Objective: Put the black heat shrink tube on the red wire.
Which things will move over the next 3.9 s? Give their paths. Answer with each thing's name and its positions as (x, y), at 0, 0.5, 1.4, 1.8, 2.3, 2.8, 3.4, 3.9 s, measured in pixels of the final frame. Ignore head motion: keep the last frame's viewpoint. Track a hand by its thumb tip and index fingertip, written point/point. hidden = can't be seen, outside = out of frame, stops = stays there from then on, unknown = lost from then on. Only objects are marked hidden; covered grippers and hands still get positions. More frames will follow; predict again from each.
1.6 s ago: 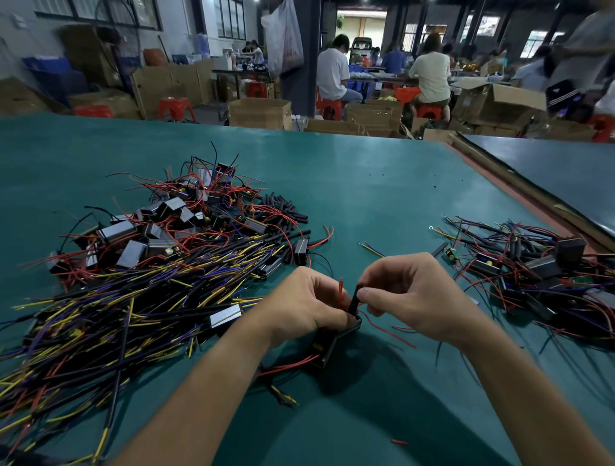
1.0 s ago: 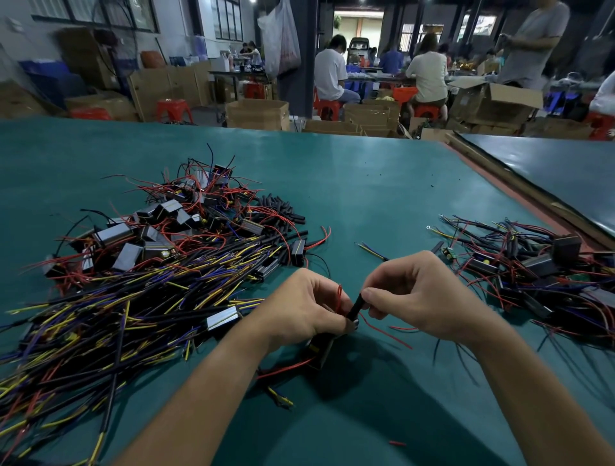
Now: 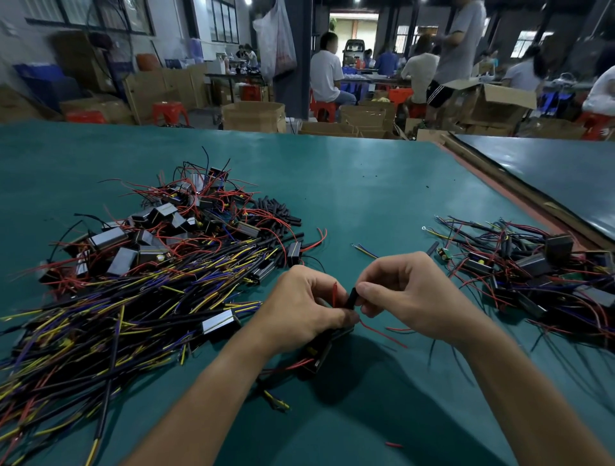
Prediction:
black heat shrink tube: hidden hidden hidden hidden (348, 229) (343, 249) (335, 287) (336, 298)
left hand: (358, 318)/(352, 314) (366, 322)/(353, 324) (358, 312)/(340, 309) (359, 313)/(344, 310) (340, 293)/(340, 287) (342, 294)/(339, 295) (321, 309)/(328, 284) (336, 297)/(337, 290)
right hand: (357, 286)/(358, 296) (364, 286)/(372, 296) (277, 230)/(263, 236) (279, 238)/(271, 241) (347, 233)/(340, 227) (341, 252)/(339, 245) (332, 282)/(325, 260) (337, 285)/(331, 278)

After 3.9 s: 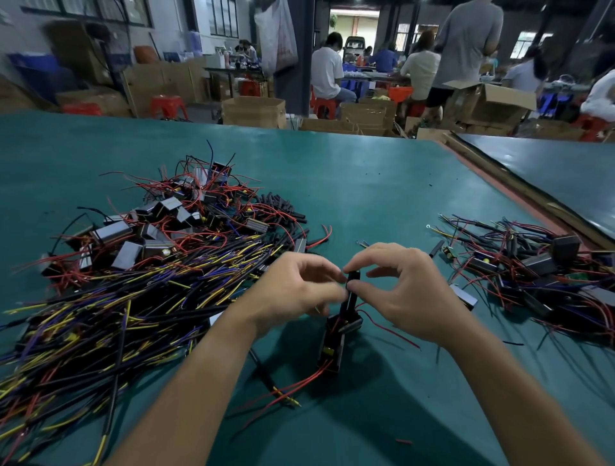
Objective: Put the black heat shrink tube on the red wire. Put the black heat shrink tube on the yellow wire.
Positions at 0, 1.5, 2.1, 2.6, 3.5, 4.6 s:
left hand: (346, 294)/(346, 288) (359, 317)/(349, 322) (361, 311)/(351, 322) (359, 312)/(347, 321) (364, 310)/(358, 311) (348, 306)/(343, 307)
right hand: (347, 282)/(341, 275) (350, 282)/(352, 288) (356, 277)/(359, 283) (357, 281)/(360, 286) (356, 272)/(355, 270) (265, 243)/(261, 235)

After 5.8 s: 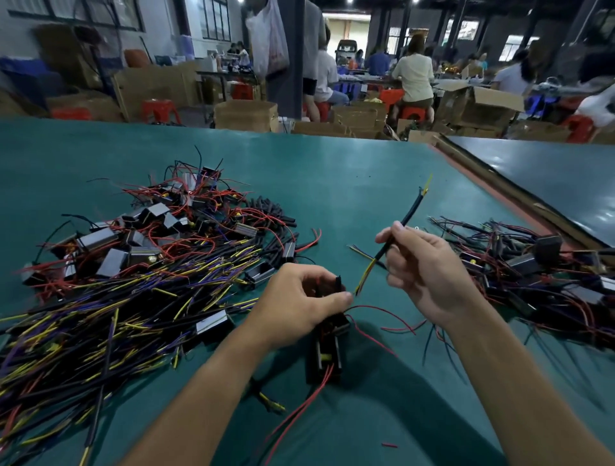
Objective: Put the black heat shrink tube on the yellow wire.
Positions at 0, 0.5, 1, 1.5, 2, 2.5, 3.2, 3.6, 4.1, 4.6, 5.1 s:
black heat shrink tube: (338, 290) (336, 300) (332, 293) (336, 292) (335, 296) (335, 297) (332, 294) (327, 292) (324, 291) (323, 294) (319, 291)
black sleeved cable with yellow and purple wires: (394, 237) (389, 239) (387, 241) (402, 237) (383, 239) (374, 239) (360, 245) (358, 244) (357, 243) (363, 240) (351, 245)
left hand: (352, 297)/(343, 300) (345, 301)/(346, 287) (345, 298)/(346, 289) (349, 305)/(347, 291) (354, 300)/(351, 290) (351, 297)/(349, 291) (348, 300)/(346, 302) (342, 293)/(346, 301) (345, 292)/(345, 298) (341, 289)/(344, 297) (345, 294)/(341, 300)
right hand: (389, 224)/(378, 242) (361, 254)/(361, 259) (364, 256)/(390, 220) (400, 225)/(389, 244) (377, 232)/(370, 255) (349, 276)/(351, 287) (348, 291)/(346, 280) (349, 292)/(344, 277) (338, 293)/(344, 276) (342, 293)/(351, 301) (344, 302)/(357, 313)

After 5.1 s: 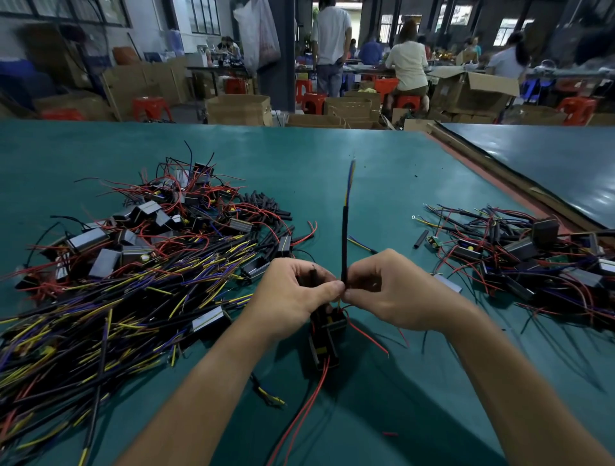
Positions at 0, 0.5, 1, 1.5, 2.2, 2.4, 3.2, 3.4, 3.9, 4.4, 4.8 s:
black heat shrink tube: (314, 283) (317, 283) (318, 284) (320, 282) (316, 283) (317, 282) (323, 292) (333, 295) (326, 300) (340, 295) (339, 295)
black sleeved cable with yellow and purple wires: (345, 235) (346, 233) (348, 233) (357, 224) (362, 218) (363, 217) (378, 214) stops
left hand: (340, 285)/(337, 291) (333, 280)/(334, 292) (338, 282)/(337, 294) (340, 281)/(337, 292) (341, 285)/(340, 287) (339, 281)/(341, 289) (343, 301)/(334, 283) (353, 311)/(335, 289) (334, 287)/(325, 269) (340, 296)/(324, 277) (339, 269)/(328, 269)
right hand: (340, 293)/(353, 303) (342, 289)/(359, 310) (336, 272)/(350, 286) (338, 265)/(355, 283) (343, 257)/(366, 277) (347, 256)/(372, 276) (353, 251)/(359, 257) (351, 247)/(358, 253) (350, 246)/(354, 248) (348, 248)/(354, 254) (346, 249)/(349, 255)

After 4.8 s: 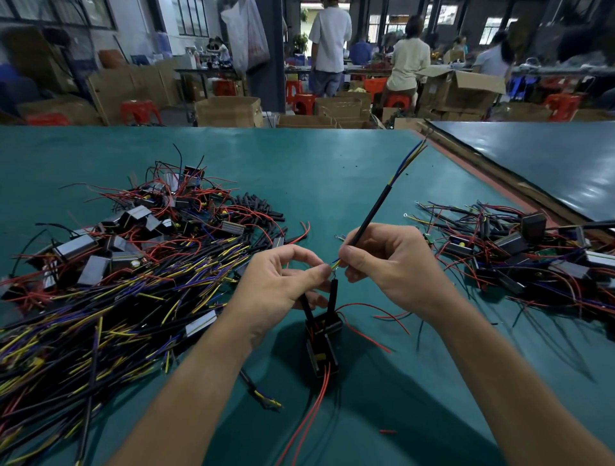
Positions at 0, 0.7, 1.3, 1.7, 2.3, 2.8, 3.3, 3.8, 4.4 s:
black sleeved cable with yellow and purple wires: (373, 211) (373, 216) (376, 221) (377, 223) (376, 222) (373, 219) (370, 219) (368, 220) (364, 220)
left hand: (332, 269)/(321, 270) (339, 299)/(322, 284) (336, 284)/(328, 285) (325, 290)/(324, 278) (327, 283)/(328, 281) (333, 273)/(337, 276) (348, 289)/(333, 276) (341, 288)/(336, 282) (345, 287)/(335, 283)

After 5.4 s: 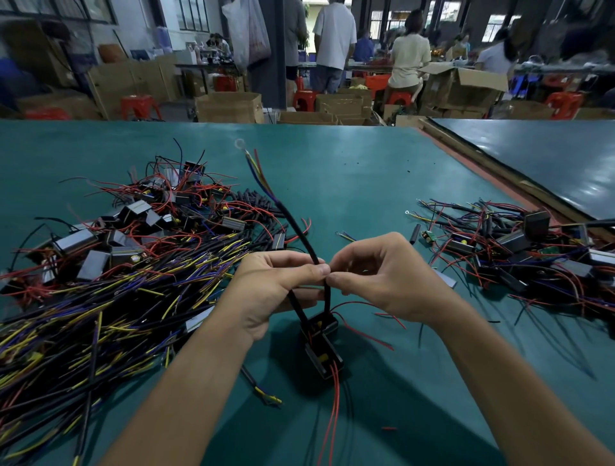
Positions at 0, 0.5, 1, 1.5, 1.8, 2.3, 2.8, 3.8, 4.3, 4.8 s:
black driver module with red wires: (321, 345) (321, 346) (322, 345) (323, 344) (320, 344) (323, 342) (325, 343) (344, 348) (347, 344) (353, 334)
black heat shrink tube: (327, 296) (328, 296) (327, 295) (326, 295) (322, 294) (326, 300) (326, 300) (333, 311) (336, 314) hidden
black heat shrink tube: (297, 306) (297, 305) (298, 306) (299, 308) (299, 307) (300, 305) (302, 306) (313, 322) (322, 312) hidden
black sleeved cable with yellow and purple wires: (291, 220) (278, 215) (275, 228) (271, 229) (267, 227) (264, 223) (265, 222) (263, 226) (260, 226) (263, 229)
left hand: (331, 273)/(329, 270) (328, 257)/(330, 270) (324, 264)/(324, 277) (325, 274)/(327, 275) (319, 268)/(318, 272) (312, 268)/(318, 274) (312, 267)/(317, 276) (312, 270)/(315, 276) (307, 269)/(306, 282) (309, 271)/(308, 288)
right hand: (325, 278)/(329, 281) (331, 272)/(334, 281) (330, 276)/(334, 286) (332, 273)/(336, 284) (327, 271)/(332, 280) (321, 276)/(320, 278) (314, 276)/(317, 280) (317, 289)/(323, 285) (323, 285)/(316, 281) (317, 277)/(317, 281)

